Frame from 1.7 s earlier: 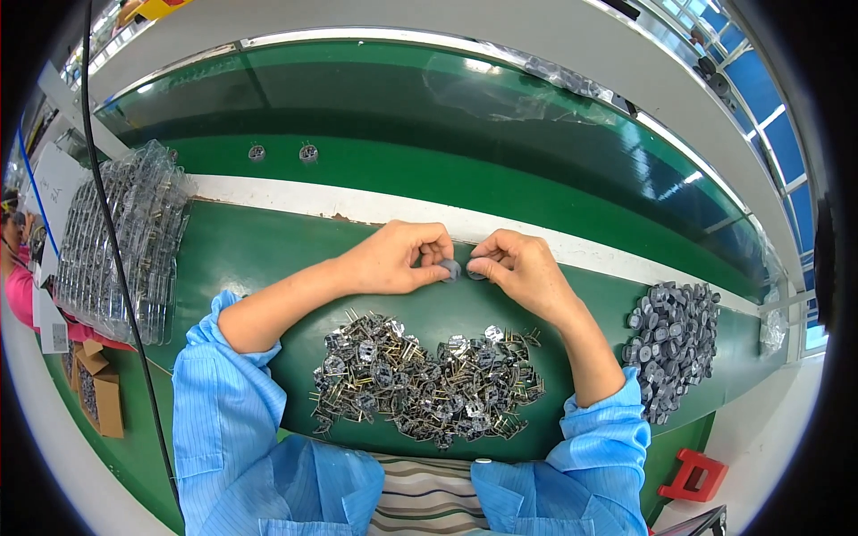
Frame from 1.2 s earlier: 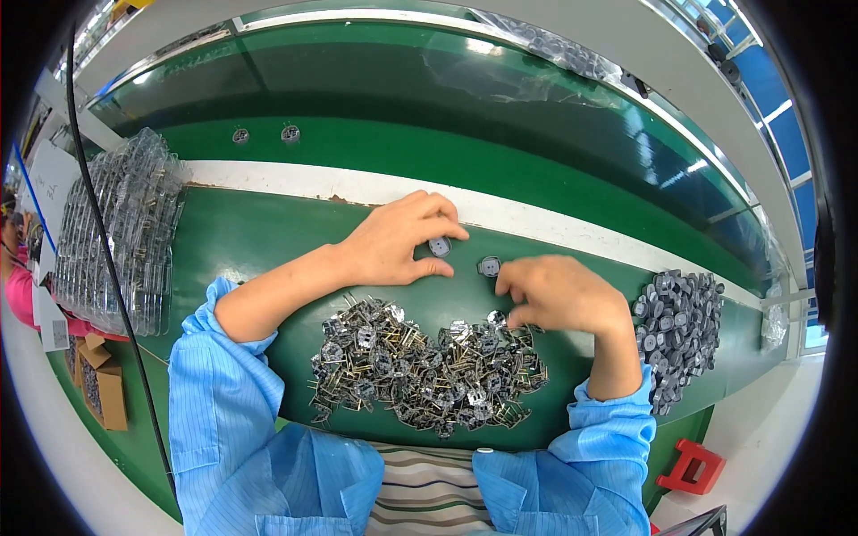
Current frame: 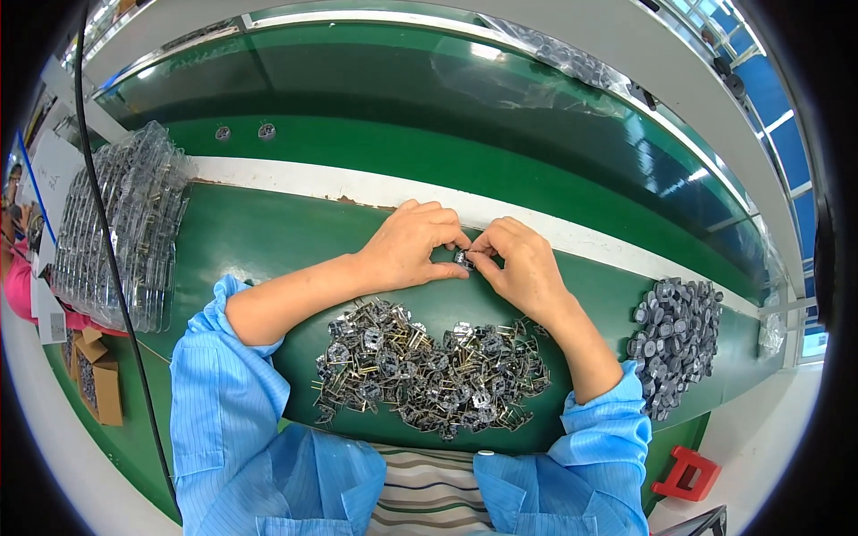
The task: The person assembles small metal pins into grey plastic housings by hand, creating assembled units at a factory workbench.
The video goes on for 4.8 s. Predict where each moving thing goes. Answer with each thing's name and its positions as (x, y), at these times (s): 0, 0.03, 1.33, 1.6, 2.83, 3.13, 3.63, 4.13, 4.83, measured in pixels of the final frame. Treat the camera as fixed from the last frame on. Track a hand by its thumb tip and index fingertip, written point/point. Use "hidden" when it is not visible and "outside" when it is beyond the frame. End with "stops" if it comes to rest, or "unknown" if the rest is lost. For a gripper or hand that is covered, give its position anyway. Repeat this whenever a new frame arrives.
grey plastic housing: (461, 261) (460, 261) (278, 126) stops
grey plastic housing: hidden hidden (429, 241) (445, 254) (456, 261) (455, 242) (395, 142) stops
metal pin insert: hidden hidden (480, 267) (485, 260) (456, 256) (453, 235) hidden hidden hidden
left hand: (462, 278)/(462, 250) (462, 279)/(462, 250) (425, 272)/(442, 248) (443, 280)/(454, 248) (452, 277)/(450, 248) (447, 250)/(448, 225) (384, 147)/(378, 115) (338, 151)/(335, 139) (336, 176)/(338, 169)
right hand: (473, 255)/(483, 250) (472, 257)/(482, 250) (487, 262)/(497, 258) (501, 258)/(508, 253) (464, 258)/(477, 252) (472, 255)/(478, 242) (559, 286)/(559, 280) (565, 284)/(567, 284) (655, 396)/(663, 389)

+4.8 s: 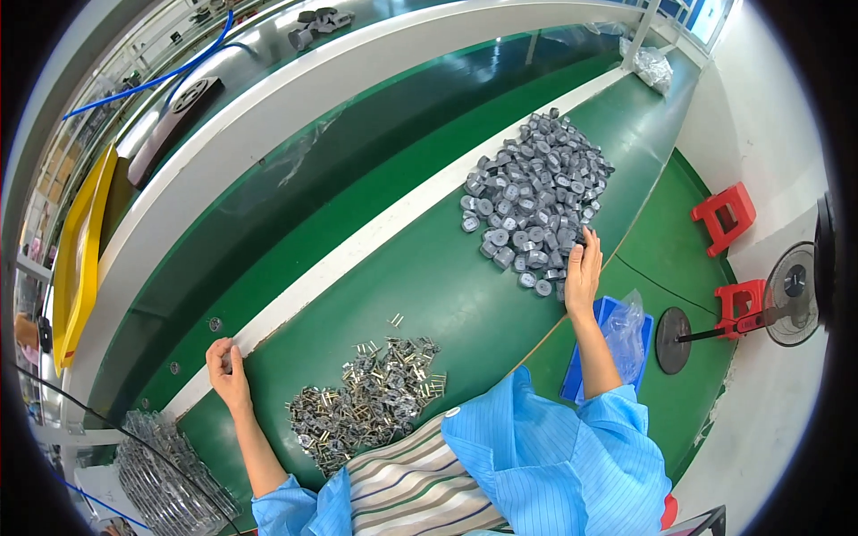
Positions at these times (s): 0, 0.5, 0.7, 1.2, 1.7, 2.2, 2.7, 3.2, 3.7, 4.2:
batch of grey housings: (526, 255) (501, 260) (463, 269) (361, 300) (338, 319) stops
pile of metal pins: (365, 399) (365, 399) (365, 399) (365, 399) (365, 399) (365, 399) (365, 399) (352, 415) (358, 415) (359, 413)
left hand: (233, 347)/(230, 342) (304, 324)/(295, 299) (334, 335)/(319, 293) (329, 324)/(311, 281) (276, 307)/(281, 288) (295, 300)/(295, 288) (278, 330)/(280, 314) (308, 353)/(307, 328) (305, 342)/(295, 325) (305, 343)/(296, 325)
right hand: (577, 244)/(585, 228) (521, 273)/(529, 250) (482, 288)/(481, 259) (390, 315)/(364, 292) (317, 256)/(300, 240) (365, 218)/(359, 195) (446, 321)/(424, 285) (393, 390)/(360, 380) (393, 407)/(354, 384) (394, 420)/(349, 399)

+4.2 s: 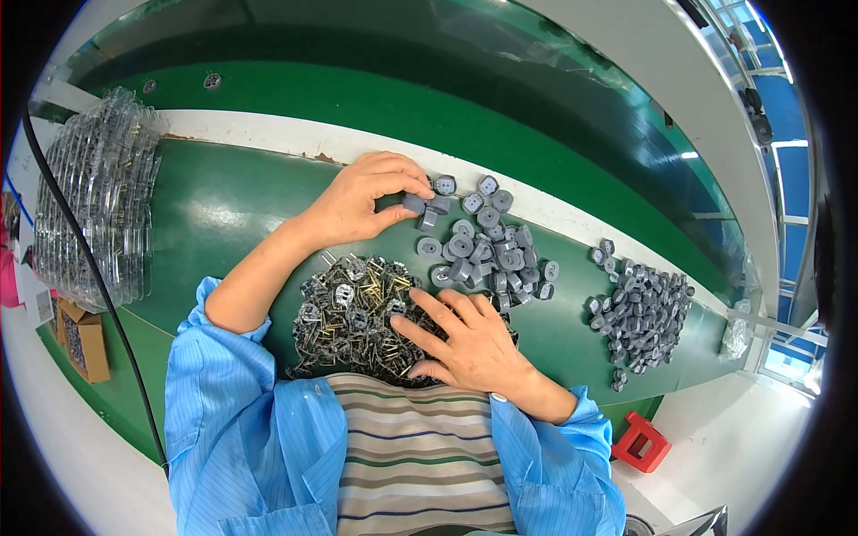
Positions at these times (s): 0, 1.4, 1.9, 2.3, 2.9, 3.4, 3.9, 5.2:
batch of grey housings: (485, 248) (413, 202) (413, 214) (418, 230) (420, 250) stops
pile of metal pins: (382, 326) (408, 337) (404, 327) (412, 324) stops
grey plastic housing: hidden hidden hidden hidden hidden (465, 196) (459, 200) (530, 155)
metal pin insert: hidden hidden hidden hidden (501, 256) (491, 229) (460, 210) hidden
left hand: (409, 215)/(427, 196) (467, 273)/(498, 276) (441, 138)/(461, 121) (431, 188)/(454, 168) (432, 231)/(446, 226) (445, 221)/(459, 196) (447, 226)/(453, 199) (442, 227)/(457, 203)
right hand: (413, 369)/(400, 316) (466, 351)/(462, 335) (518, 337)/(550, 287) (512, 277)/(514, 236) (503, 259)/(498, 244) (497, 222)/(497, 214) (467, 214)/(473, 208) (519, 179)/(521, 157)

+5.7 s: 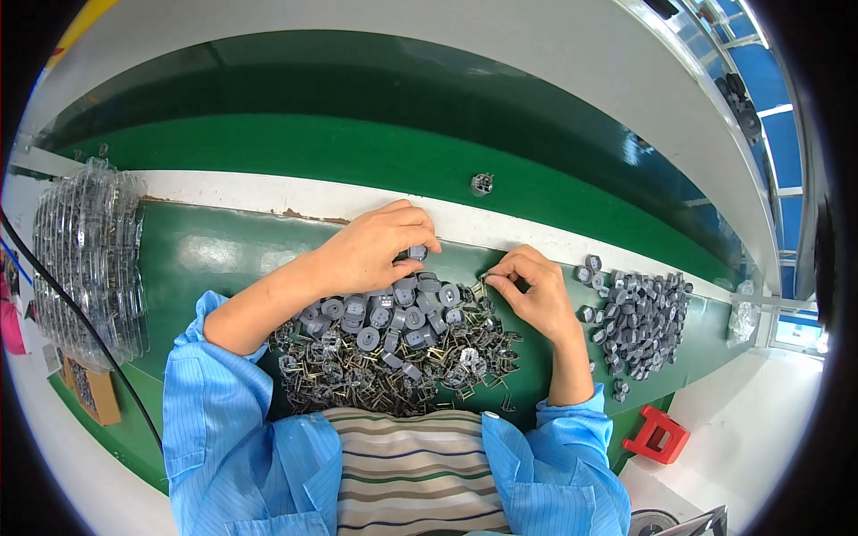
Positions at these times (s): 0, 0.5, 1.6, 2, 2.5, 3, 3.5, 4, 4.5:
grey plastic housing: (417, 252) (421, 252) (421, 248) (325, 149) (189, 141) stops
grey plastic housing: hidden hidden hidden (361, 244) (362, 241) (426, 250) (425, 249) (428, 249) (385, 159)
metal pin insert: (480, 283) (487, 267) (431, 244) (330, 146) hidden hidden hidden hidden hidden
metal pin insert: hidden hidden hidden (469, 292) (468, 259) (448, 271) (428, 246) (431, 247) hidden
left hand: (419, 272)/(434, 246) (420, 266)/(430, 237) (420, 262)/(422, 234) (338, 162)/(332, 141) (358, 251)/(348, 224) (416, 262)/(420, 234) (422, 267)/(429, 236) (417, 260)/(413, 233) (414, 266)/(415, 238)
right hand: (493, 283)/(497, 277) (491, 266)/(489, 256) (448, 257)/(452, 240) (479, 297)/(477, 283) (476, 267)/(482, 260) (452, 271)/(455, 264) (441, 247)/(448, 240) (435, 260)/(438, 235) (466, 190)/(470, 174)

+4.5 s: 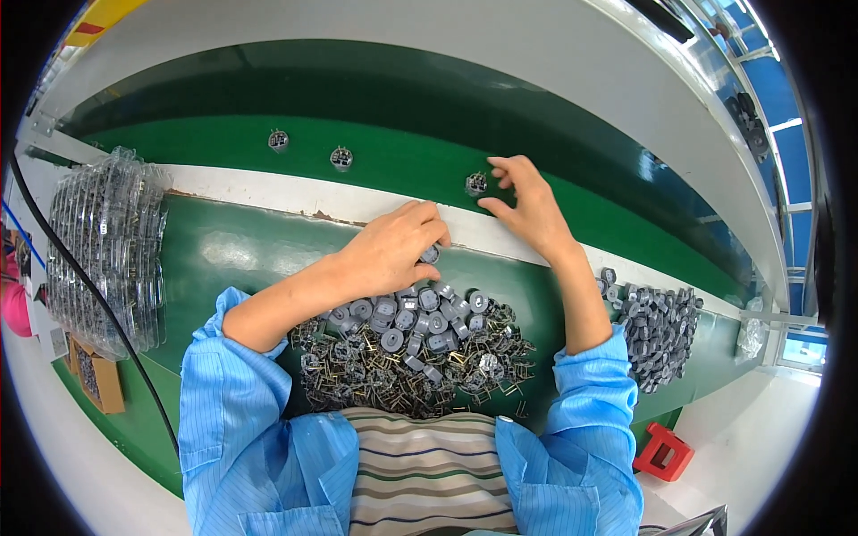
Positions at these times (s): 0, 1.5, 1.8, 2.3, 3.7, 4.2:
grey plastic housing: (429, 253) (456, 267) (446, 267) (451, 269) (239, 144) (239, 144)
metal pin insert: hidden (477, 276) (447, 267) (446, 263) hidden hidden
metal pin insert: hidden hidden hidden hidden (525, 262) (513, 286)
left hand: (436, 273)/(437, 246) (445, 281)/(446, 255) (442, 282)/(444, 257) (444, 278)/(443, 255) (458, 321)/(455, 312) (451, 326)/(447, 318)
right hand: (487, 201)/(491, 185) (487, 274)/(492, 264) (459, 269)/(469, 262) (457, 265)/(468, 253) (518, 284)/(530, 278) (516, 284)/(525, 280)

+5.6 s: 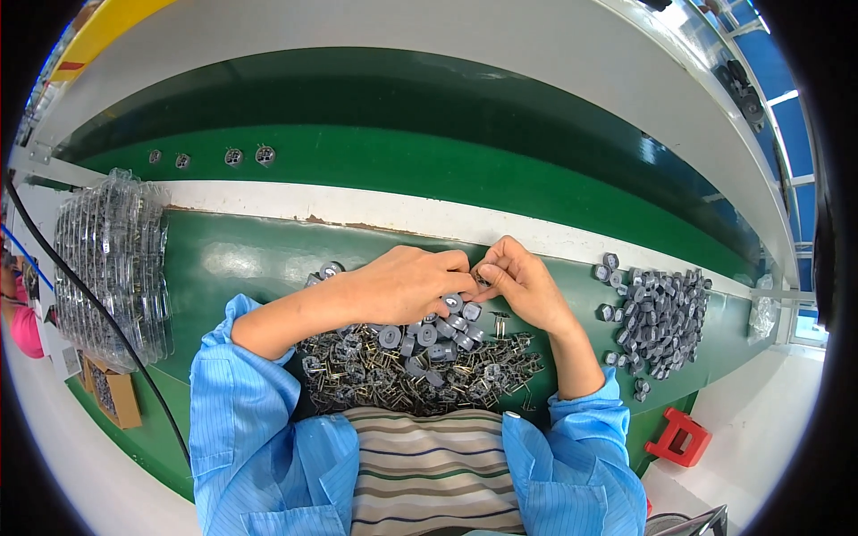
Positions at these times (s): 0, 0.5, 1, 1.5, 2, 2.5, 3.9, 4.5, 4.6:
grey plastic housing: hidden (453, 261) (451, 264) (459, 265) (491, 176) stops
grey plastic housing: hidden (440, 254) (440, 262) (441, 262) (444, 264) (446, 266) (448, 272) stops
metal pin insert: (480, 280) (460, 260) (456, 263) (465, 262) hidden hidden hidden hidden hidden
metal pin insert: hidden hidden hidden hidden hidden (490, 281) (460, 278) (450, 271) (447, 270)
left hand: (447, 311)/(470, 293) (445, 268)/(451, 244) (447, 276)/(450, 254) (442, 272)/(446, 251) (455, 264)/(454, 254) (445, 289)/(454, 257) (447, 291)/(448, 261) stops
right hand: (482, 267)/(484, 268) (469, 261)/(477, 256) (464, 262)/(474, 255) (463, 276)/(466, 251) (509, 205)/(518, 185) (493, 285)/(506, 287) (467, 275)/(478, 266) (458, 272)/(466, 266) (457, 271)/(465, 266)

